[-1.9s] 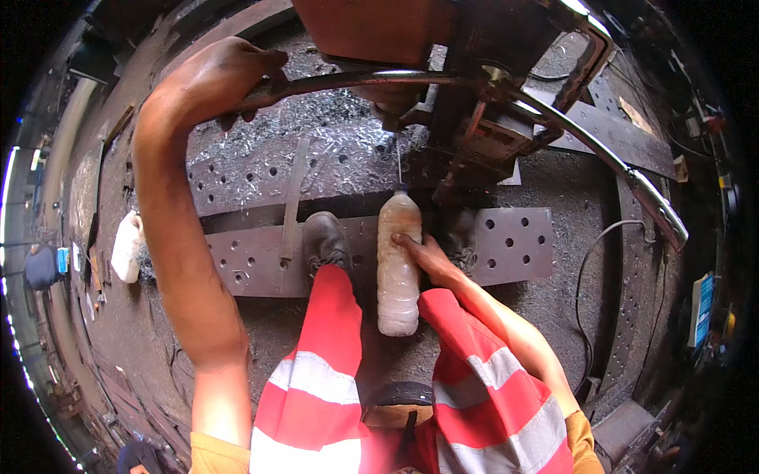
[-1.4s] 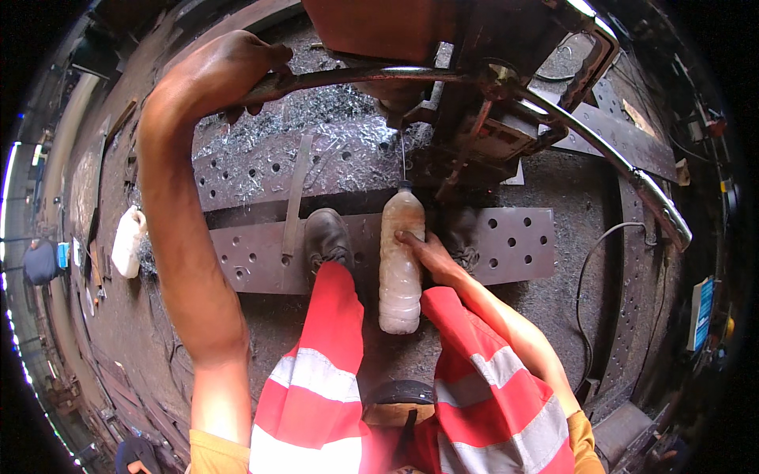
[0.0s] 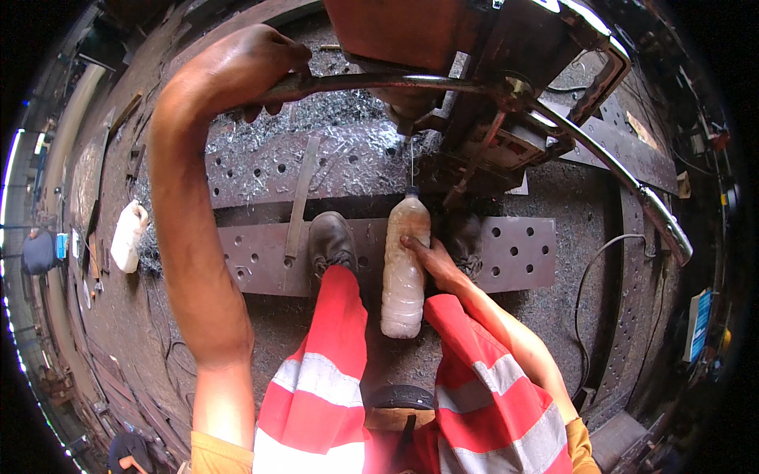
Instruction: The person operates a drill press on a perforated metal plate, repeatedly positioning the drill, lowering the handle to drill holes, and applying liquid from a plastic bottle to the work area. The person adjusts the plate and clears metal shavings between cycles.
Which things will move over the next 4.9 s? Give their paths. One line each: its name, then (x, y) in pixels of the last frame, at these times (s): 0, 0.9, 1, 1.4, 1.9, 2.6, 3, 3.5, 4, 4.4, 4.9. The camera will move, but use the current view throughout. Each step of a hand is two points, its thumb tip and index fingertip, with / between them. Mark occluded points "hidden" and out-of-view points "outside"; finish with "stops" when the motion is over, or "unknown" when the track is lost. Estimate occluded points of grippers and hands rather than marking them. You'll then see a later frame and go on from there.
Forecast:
left hand: (300, 51)/(295, 72) (287, 75)/(293, 69) (288, 81)/(295, 71) (292, 74)/(297, 71) (286, 87)/(294, 73) (289, 81)/(294, 71) (295, 62)/(296, 78) (306, 57)/(303, 75) (303, 66)/(303, 73) (298, 69)/(298, 87) (304, 72)/(294, 84)

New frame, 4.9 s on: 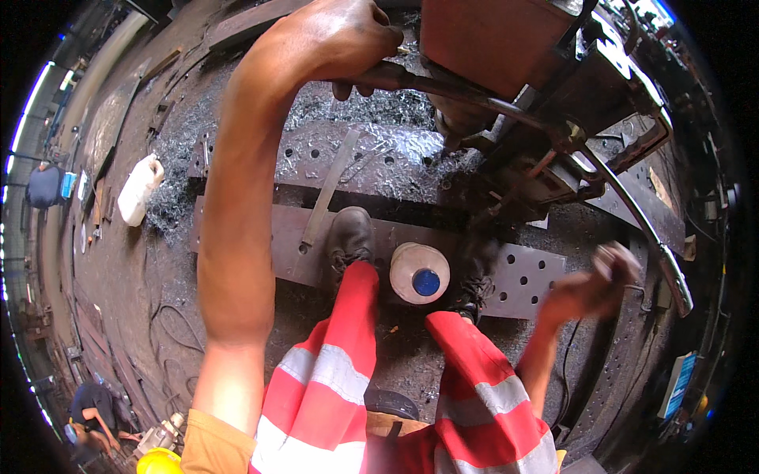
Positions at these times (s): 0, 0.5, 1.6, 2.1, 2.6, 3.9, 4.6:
drill press with three-spoke feed handle: (568, 135) (568, 133) (568, 138) (558, 137) (560, 139) (550, 130) (535, 136)
left hand: (396, 62)/(379, 71) outside outside outside (329, 211)/(315, 196) (335, 186)/(328, 173) (399, 149)/(394, 137)
right hand: (612, 260)/(613, 248) (675, 236)/(674, 225) (469, 188)/(459, 182) (588, 240)/(598, 251) (494, 199)/(484, 205) (502, 209)/(495, 215) (504, 215)/(501, 227)

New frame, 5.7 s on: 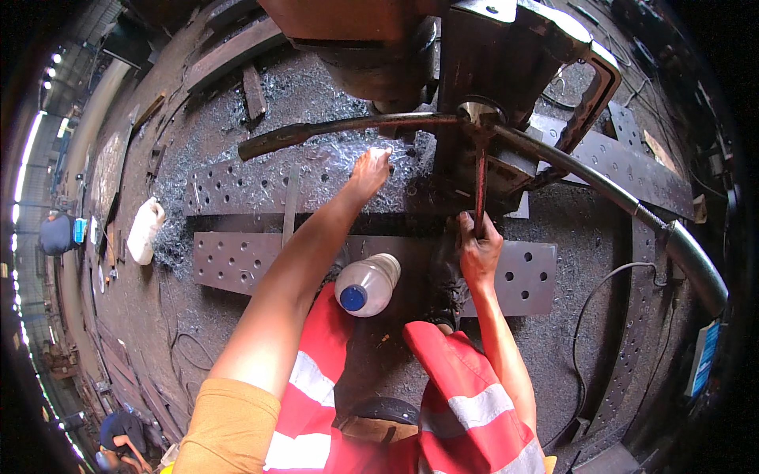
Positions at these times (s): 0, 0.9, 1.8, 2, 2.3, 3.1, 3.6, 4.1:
drill press with three-spoke feed handle: (480, 118) (500, 130) (432, 125) (429, 120) (464, 120) stops
thin flat metal strip: (291, 209) hidden (261, 210) (258, 229) stops
left hand: (390, 162)/(391, 153) (298, 209)/(290, 201) (286, 225)/(282, 211) (268, 215)/(262, 207) (185, 129)/(188, 115) (286, 73)/(276, 86) (291, 77)/(272, 97) (291, 74)/(274, 95)
right hand: (464, 216)/(470, 231) (582, 236)/(574, 234) (204, 133)/(190, 110) (202, 144)/(188, 118) (314, 216)/(275, 196) (413, 259)/(409, 253) stops

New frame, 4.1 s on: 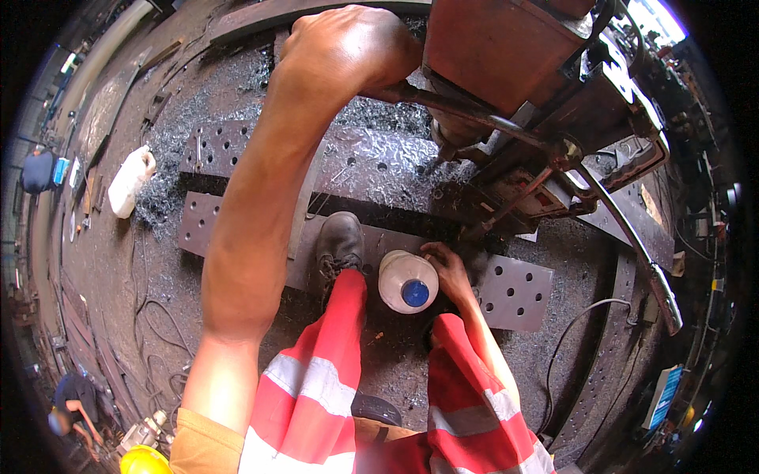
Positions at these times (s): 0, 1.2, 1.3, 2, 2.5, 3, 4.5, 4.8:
left hand: (403, 44)/(366, 58) (397, 42)/(362, 55) (399, 44)/(365, 53) (401, 49)/(368, 56) (399, 49)/(366, 56) (398, 49)/(368, 60) (391, 57)/(364, 72) (392, 54)/(366, 62)

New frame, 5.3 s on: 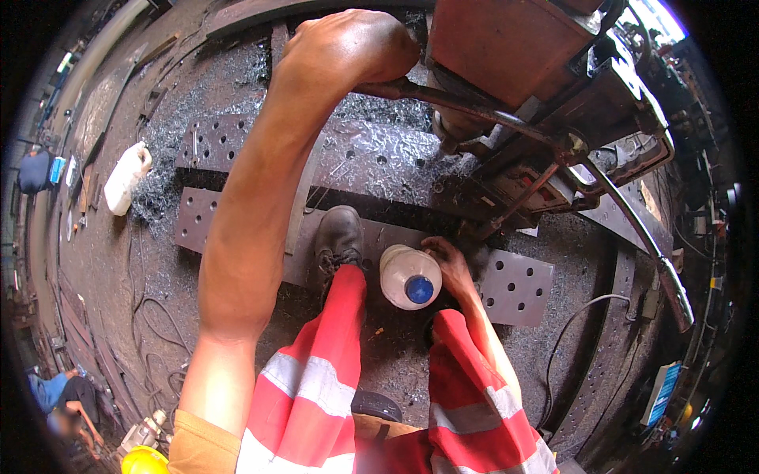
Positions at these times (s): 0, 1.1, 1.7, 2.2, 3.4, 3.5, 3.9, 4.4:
plastic bottle with blue cap: (410, 277) (410, 277) (414, 277) (419, 257) (423, 272) stops
left hand: (406, 43)/(377, 53) (405, 45)/(380, 53) (405, 52)/(377, 55) (403, 48)/(378, 49) (394, 50)/(373, 47) (395, 49)/(373, 48) (404, 47)/(377, 47) (393, 51)/(372, 47)
right hand: (432, 253)/(429, 247) (434, 253)/(431, 247) (403, 285)/(418, 240) (416, 261)/(429, 235) (439, 241)/(422, 250) stops

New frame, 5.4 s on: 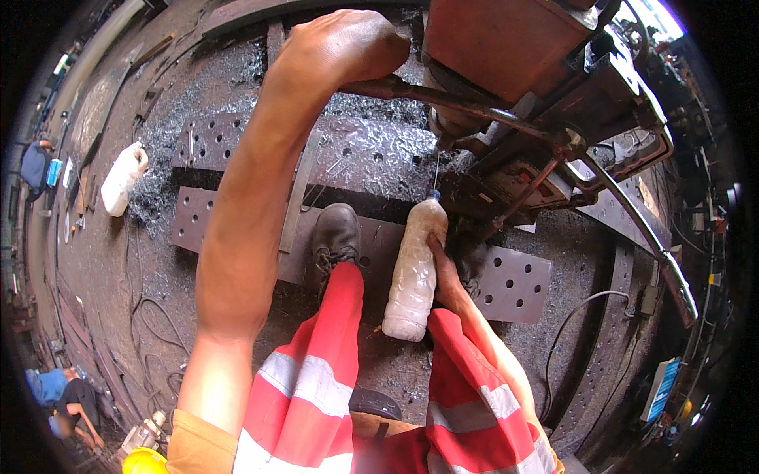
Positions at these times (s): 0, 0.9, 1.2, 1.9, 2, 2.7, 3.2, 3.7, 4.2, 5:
plastic bottle with blue cap: (415, 269) (417, 269) (416, 270) (417, 269) (419, 269) (475, 308) (542, 367) stops
drill press with three-spoke feed handle: (569, 143) (569, 144) (570, 143) (571, 144) (575, 147) (555, 147) (547, 147) (538, 142) (552, 147) (545, 145)
left hand: (380, 45)/(365, 37) (390, 43)/(365, 42) (372, 63)/(362, 51) (381, 44)/(359, 41) (380, 53)/(360, 46) (376, 61)/(360, 73) (380, 58)/(360, 71) (366, 60)/(348, 72) (378, 63)/(359, 75) (375, 63)/(354, 77)
right hand: (431, 237)/(415, 245) (433, 236)/(416, 245) (431, 236)/(416, 246) (430, 237)/(413, 247) (430, 240)/(417, 246) (394, 295)/(410, 238) (440, 300)/(445, 258) unknown

